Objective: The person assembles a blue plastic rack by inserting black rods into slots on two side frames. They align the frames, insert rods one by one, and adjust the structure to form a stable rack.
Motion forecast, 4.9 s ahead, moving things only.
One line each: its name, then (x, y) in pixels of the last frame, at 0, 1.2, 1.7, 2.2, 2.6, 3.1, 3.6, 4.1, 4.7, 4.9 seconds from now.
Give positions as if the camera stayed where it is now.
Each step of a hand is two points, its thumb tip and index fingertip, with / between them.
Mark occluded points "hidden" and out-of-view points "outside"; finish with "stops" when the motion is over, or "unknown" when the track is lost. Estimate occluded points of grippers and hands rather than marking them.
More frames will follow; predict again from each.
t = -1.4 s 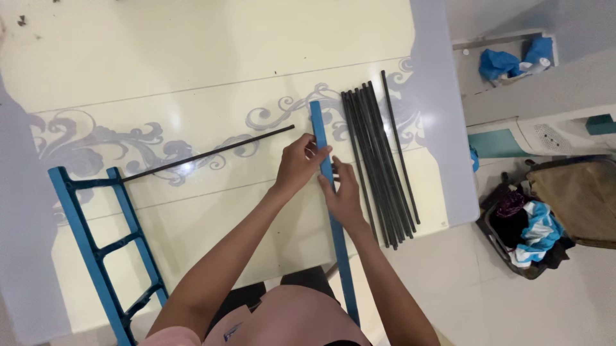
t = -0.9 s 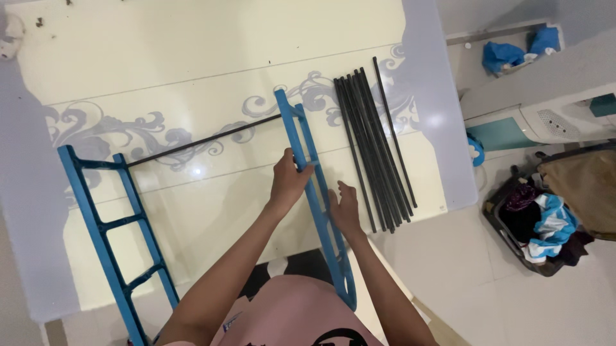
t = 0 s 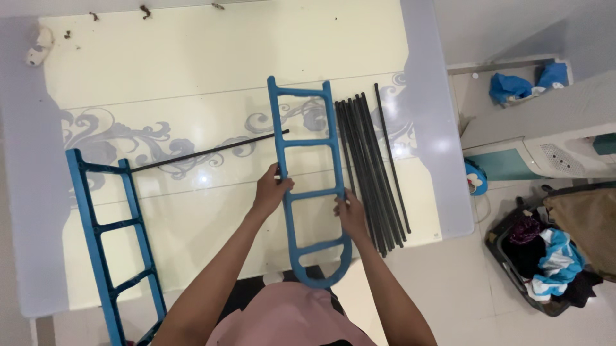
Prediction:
blue plastic ladder-shaped side frame: (311, 175) (314, 126) stops
blue plastic ladder-shaped side frame: (121, 245) (121, 245) (121, 245) (121, 245) (89, 267) (70, 269) (64, 273) (73, 282) (82, 286) (78, 284)
thin black rod: (210, 151) (210, 151) (210, 151) (210, 151) (210, 151) (177, 164) (163, 164) (168, 163) (139, 161) (139, 161)
left hand: (290, 180)/(284, 166) (273, 162)/(266, 146) (171, 181)/(155, 167) (92, 204)/(72, 192) (34, 224)/outside (10, 226)/outside outside outside outside/(12, 217) outside/(28, 225)
right hand: (339, 199)/(340, 189) (316, 144)/(321, 126) (196, 172)/(188, 153) (118, 194)/(101, 177) (108, 195)/(98, 181) (72, 194)/(73, 190) (66, 198)/(69, 194) (93, 188)/(79, 183) (46, 245)/(45, 230) (12, 272)/(17, 248)

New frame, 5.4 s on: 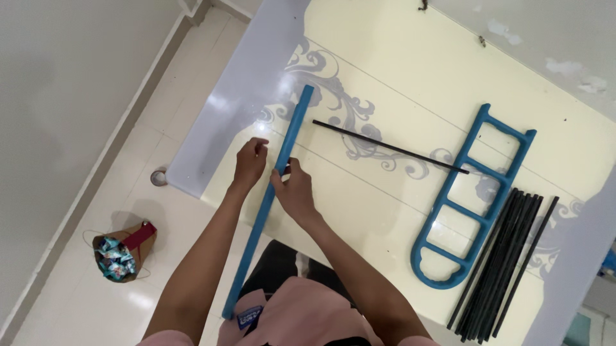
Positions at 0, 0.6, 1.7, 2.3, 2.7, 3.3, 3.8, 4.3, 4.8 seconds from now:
blue plastic ladder-shaped side frame: (269, 195) (285, 172) (265, 126) stops
thin black rod: (391, 147) (391, 147) (391, 147) (391, 147) (382, 149) (397, 193) (446, 250) (502, 306) (514, 291)
left hand: (263, 148)/(265, 143) (270, 145)/(268, 153) (233, 125)/(231, 112) (232, 135)/(231, 114) (251, 139)/(250, 114) (336, 165)/(346, 162) (397, 199)/(405, 198) (477, 253)/(493, 250) (458, 255)/(474, 248)
right hand: (273, 171)/(282, 164) (314, 156)/(318, 149) (284, 151)/(296, 136) (321, 145)/(329, 128) (352, 141)/(347, 133) (360, 178)/(363, 167) (434, 254)/(438, 249) (476, 311)/(483, 307) (495, 300)/(500, 298)

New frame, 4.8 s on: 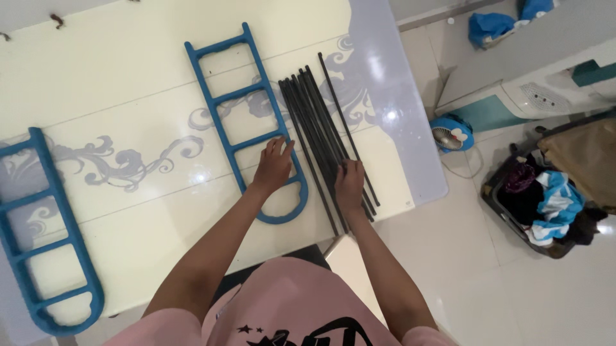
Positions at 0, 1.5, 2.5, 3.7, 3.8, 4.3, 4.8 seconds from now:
blue plastic ladder-shaped side frame: (248, 123) (198, 148) (192, 160) (234, 139) (236, 139) (241, 114) (237, 105)
left hand: (287, 160)/(292, 142) (222, 170)/(215, 166) (174, 202)/(177, 194) (205, 186)/(195, 166) (206, 184)/(198, 165) (238, 173)/(227, 153) (243, 177)/(229, 165)
right hand: (342, 167)/(344, 162) (292, 154)/(291, 142) (277, 161)/(278, 152) (259, 171)/(272, 156) (262, 170)/(273, 155) (289, 163)/(293, 140) (286, 152)/(292, 135)

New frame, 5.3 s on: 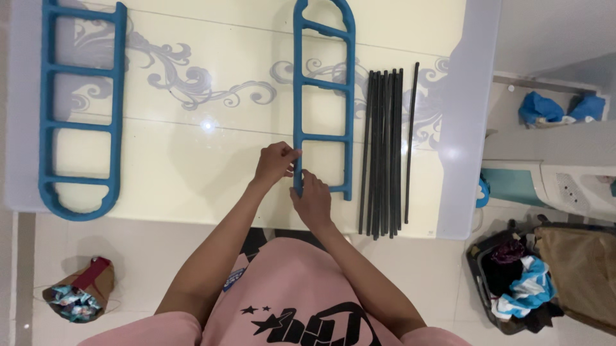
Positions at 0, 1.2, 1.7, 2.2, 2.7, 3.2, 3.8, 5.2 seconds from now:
blue plastic ladder-shaped side frame: (324, 96) (331, 99) (331, 99) (342, 97) (346, 93) (352, 89) stops
blue plastic ladder-shaped side frame: (83, 108) (83, 108) (83, 108) (83, 108) (83, 108) (83, 108) (83, 108) (115, 110)
left hand: (300, 153)/(294, 159) (302, 177)/(294, 176) (304, 176)/(293, 160) (313, 174)/(304, 160) (316, 173)/(302, 156) (253, 159)/(238, 144) (106, 165)/(87, 157) (72, 151)/(78, 127)
right hand: (291, 190)/(303, 172) (350, 183)/(358, 167) (351, 184)/(359, 173) (363, 179)/(371, 169) (357, 178)/(367, 164) (292, 165)/(296, 148) (168, 175)/(166, 158) (140, 184)/(135, 171)

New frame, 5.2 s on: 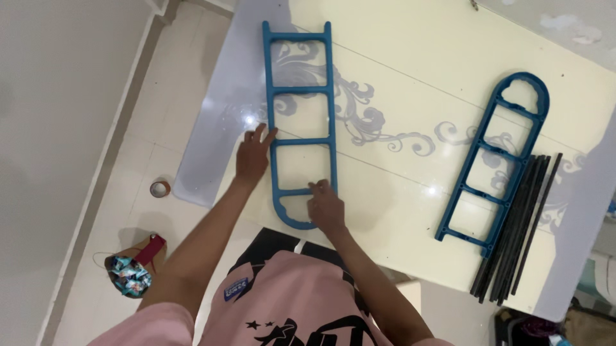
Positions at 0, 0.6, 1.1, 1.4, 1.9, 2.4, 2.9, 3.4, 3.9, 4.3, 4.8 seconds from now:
blue plastic ladder-shaped side frame: (302, 124) (311, 129) (316, 127) (328, 128) (337, 134) (346, 129) (345, 129) (358, 115) (365, 109) (351, 98) (332, 89)
left hand: (258, 151)/(273, 132) (291, 162)/(294, 151) (269, 138)/(279, 125) (277, 150)/(289, 140) (294, 165)/(293, 149) (318, 187)/(317, 178) (275, 145)/(281, 131) (307, 165)/(303, 151) (310, 162)/(309, 152) (309, 162)/(309, 150) (303, 171)/(300, 152)
right hand: (313, 199)/(310, 185) (353, 179)/(355, 176) (322, 187)/(326, 180) (350, 184)/(353, 178) (353, 175)/(357, 161) (369, 158)/(375, 146) (338, 166)/(355, 165) (361, 164)/(376, 156) (362, 173)/(370, 175) (331, 161)/(346, 143) (321, 162)/(327, 143)

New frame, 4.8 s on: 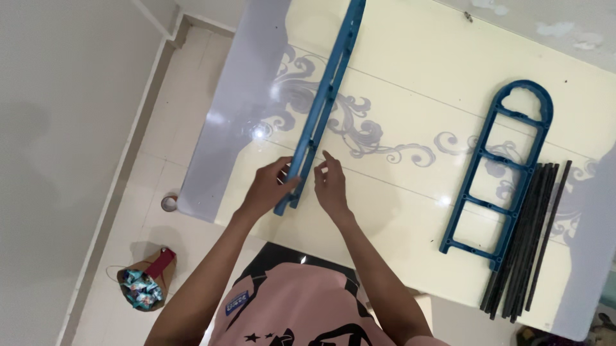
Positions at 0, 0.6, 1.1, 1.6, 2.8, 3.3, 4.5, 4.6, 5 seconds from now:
blue plastic ladder-shaped side frame: (322, 101) (310, 97) (315, 99) (304, 98) stops
thin black rod: hidden hidden hidden hidden hidden (493, 247) (431, 228) (421, 227) (379, 218)
left hand: (298, 180)/(296, 162) (269, 164)/(262, 148) (268, 160)/(262, 143) (295, 168)/(291, 150) (454, 246)/(463, 231) (460, 257)/(469, 243) (360, 194)/(362, 174) (344, 191)/(346, 176) (292, 192)/(293, 187)
right hand: (318, 172)/(324, 154) (314, 177)/(326, 163) (315, 174)/(331, 155) (327, 182)/(348, 163) (482, 251)/(500, 243) (490, 258)/(498, 253) (432, 233)/(431, 227) (420, 228)/(418, 223) (360, 217)/(360, 211)

